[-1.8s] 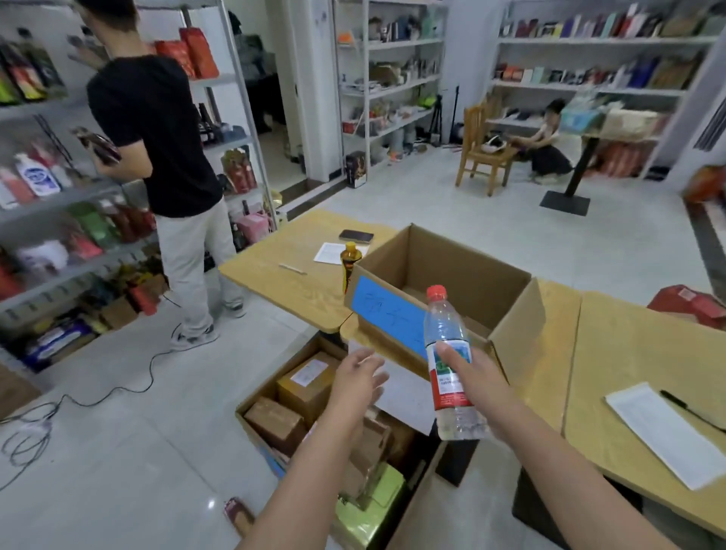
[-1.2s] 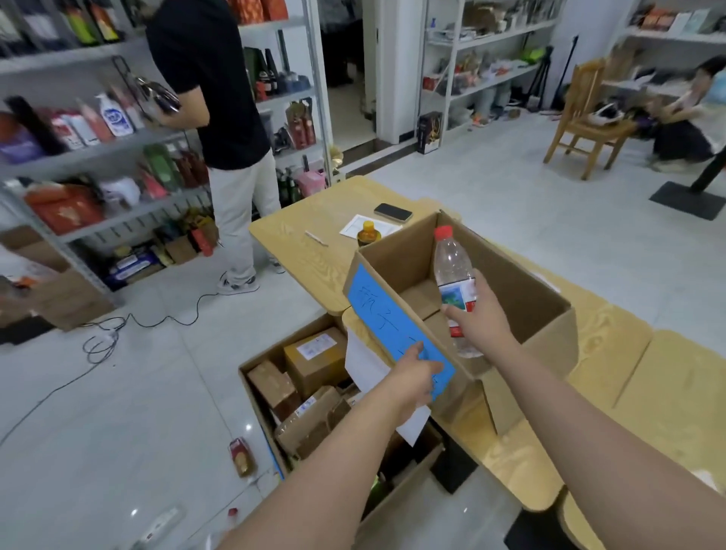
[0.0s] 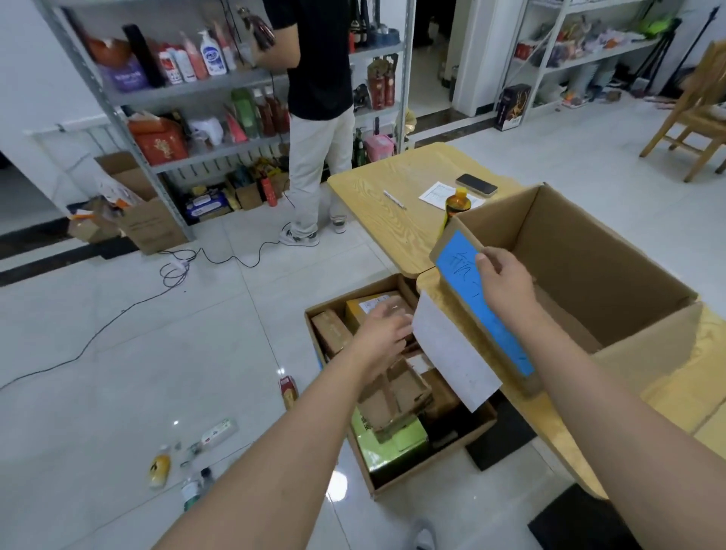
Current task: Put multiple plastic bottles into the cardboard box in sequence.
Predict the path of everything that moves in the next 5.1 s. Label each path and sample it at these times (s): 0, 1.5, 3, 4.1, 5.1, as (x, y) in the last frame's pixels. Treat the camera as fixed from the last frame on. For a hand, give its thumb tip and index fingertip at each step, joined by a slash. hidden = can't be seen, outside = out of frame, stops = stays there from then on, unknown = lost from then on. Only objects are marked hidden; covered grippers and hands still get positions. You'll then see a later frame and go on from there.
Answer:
clear bottle with cream label and red characters: hidden (256, 523) (123, 322) (589, 224) (550, 291)
left hand: (409, 320)/(400, 303) outside (85, 342)/(90, 333) (499, 274)/(488, 255) (523, 292)/(514, 270)
right hand: (482, 253)/(481, 248) (264, 528)/(269, 512) (107, 346)/(134, 311) (578, 248)/(621, 222) (552, 302)/(564, 281)

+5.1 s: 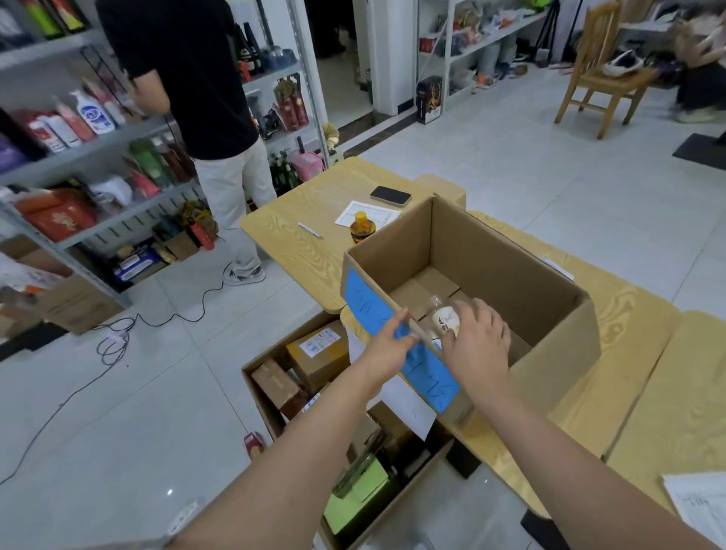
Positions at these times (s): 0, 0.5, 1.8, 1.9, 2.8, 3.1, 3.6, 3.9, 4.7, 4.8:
clear bottle with cream label and red characters: (446, 321) hidden hidden hidden hidden hidden hidden hidden (455, 335) (455, 335)
tea bottle with green neck band and yellowish liquid: (301, 548) (301, 548) (301, 548) (301, 548) outside (173, 538) (122, 400) (243, 405) (497, 277) (496, 288)
left hand: (416, 332)/(407, 306) (227, 420)/(232, 400) outside outside outside outside outside (140, 482)/(152, 443) (441, 351)/(415, 310) (451, 343)/(423, 307)
right hand: (448, 334)/(457, 306) (276, 404)/(280, 365) outside outside outside outside/(138, 544) outside/(69, 415) (140, 462)/(210, 413) (479, 283)/(513, 248) (481, 293)/(510, 259)

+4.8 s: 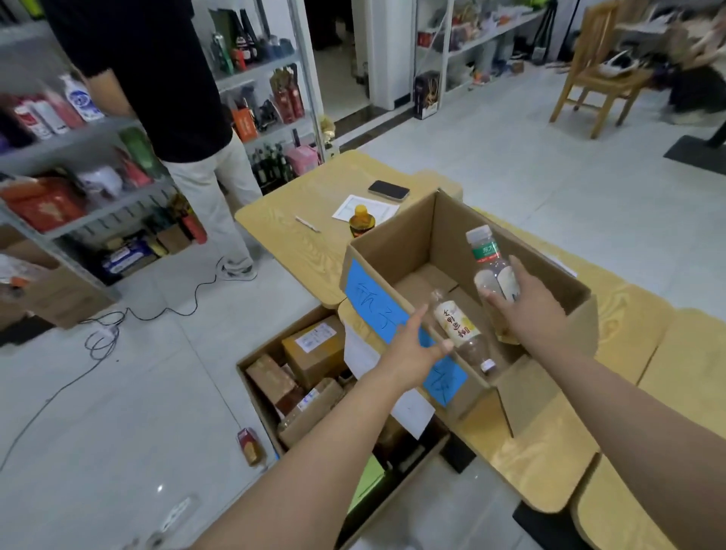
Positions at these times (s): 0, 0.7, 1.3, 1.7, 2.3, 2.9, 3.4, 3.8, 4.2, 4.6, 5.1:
tea bottle with green neck band and yellowish liquid: (497, 284) (488, 325) stops
clear bottle with black cap and patterned label: outside outside outside outside outside outside outside outside outside outside (326, 338)
left hand: (454, 337)/(426, 301) (452, 351)/(434, 310) (249, 398)/(249, 379) outside outside outside outside outside outside outside (272, 347)/(278, 321)
right hand: (484, 288)/(513, 254) (497, 300)/(506, 275) (281, 339)/(289, 316) (96, 530)/(112, 496) outside outside outside outside outside outside (347, 313)/(356, 308)

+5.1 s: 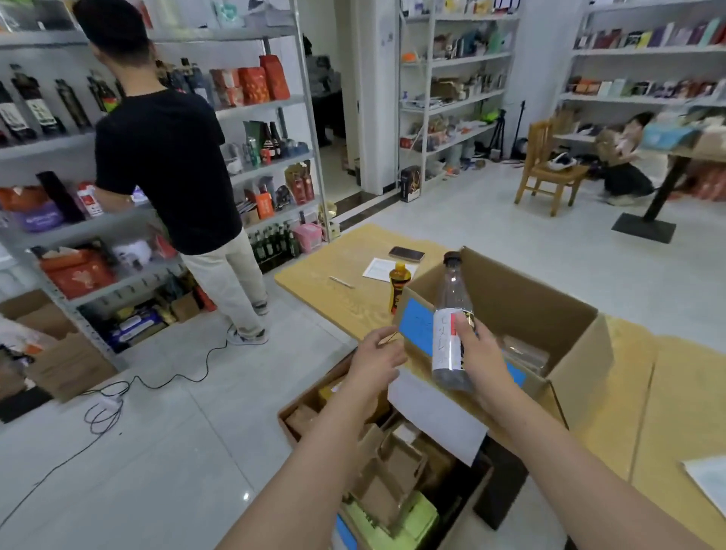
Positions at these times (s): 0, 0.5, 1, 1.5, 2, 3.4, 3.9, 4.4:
clear bottle with black cap and patterned label: (453, 325) (494, 326) (468, 312) stops
left hand: (403, 342)/(397, 327) (483, 322)/(479, 316) (475, 323)/(472, 331) (442, 311)/(438, 309) (213, 508)/(208, 485) outside outside outside
right hand: (458, 312)/(453, 316) (516, 310)/(515, 317) (498, 315)/(491, 315) (457, 308)/(454, 300) (249, 470)/(247, 455) outside outside outside

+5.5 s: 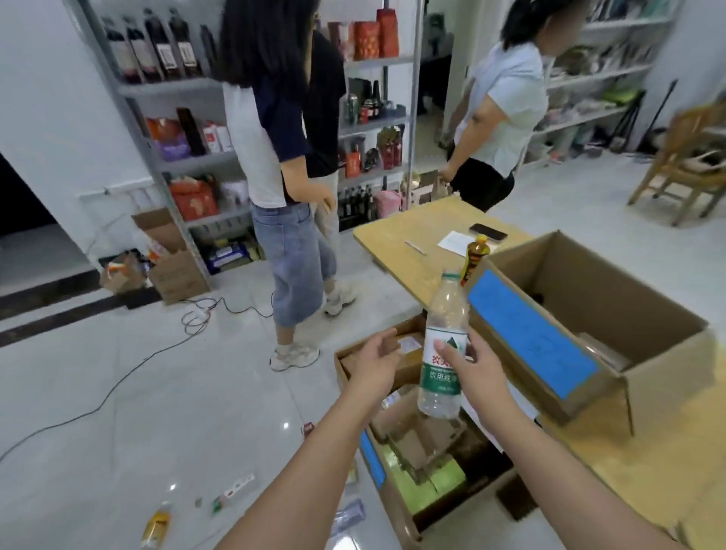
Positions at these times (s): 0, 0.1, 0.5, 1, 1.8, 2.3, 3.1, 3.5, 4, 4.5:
capless water bottle with green and white label: (445, 348) (471, 329) (567, 304) (653, 288) (571, 266) hidden hidden hidden hidden hidden
left hand: (402, 352)/(400, 331) (429, 338)/(425, 318) (516, 296)/(512, 278) (568, 292)/(568, 279) (572, 284)/(569, 271) (493, 306)/(491, 291) (56, 530)/(54, 513) outside outside outside
right hand: (436, 347)/(443, 329) (465, 326)/(473, 311) (561, 297)/(570, 291) (654, 281)/(671, 277) (594, 274)/(604, 262) (521, 293)/(528, 285) (146, 462)/(155, 446) (86, 489)/(101, 472) (49, 535)/(77, 525) (101, 541)/(127, 532)

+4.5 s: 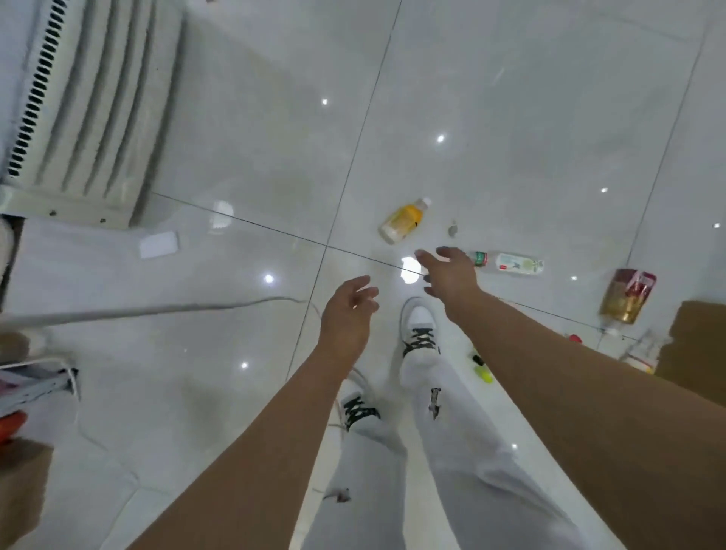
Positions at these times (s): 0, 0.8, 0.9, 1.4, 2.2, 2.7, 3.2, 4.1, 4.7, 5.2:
yellow juice bottle with white cap: (404, 221) (409, 223) (423, 220) hidden hidden hidden hidden hidden hidden hidden
left hand: (372, 303)/(371, 281) (375, 257)/(377, 242) (380, 253)/(380, 234) unknown
right hand: (414, 250)/(433, 251) (396, 222)/(417, 226) (408, 220)/(433, 220) unknown

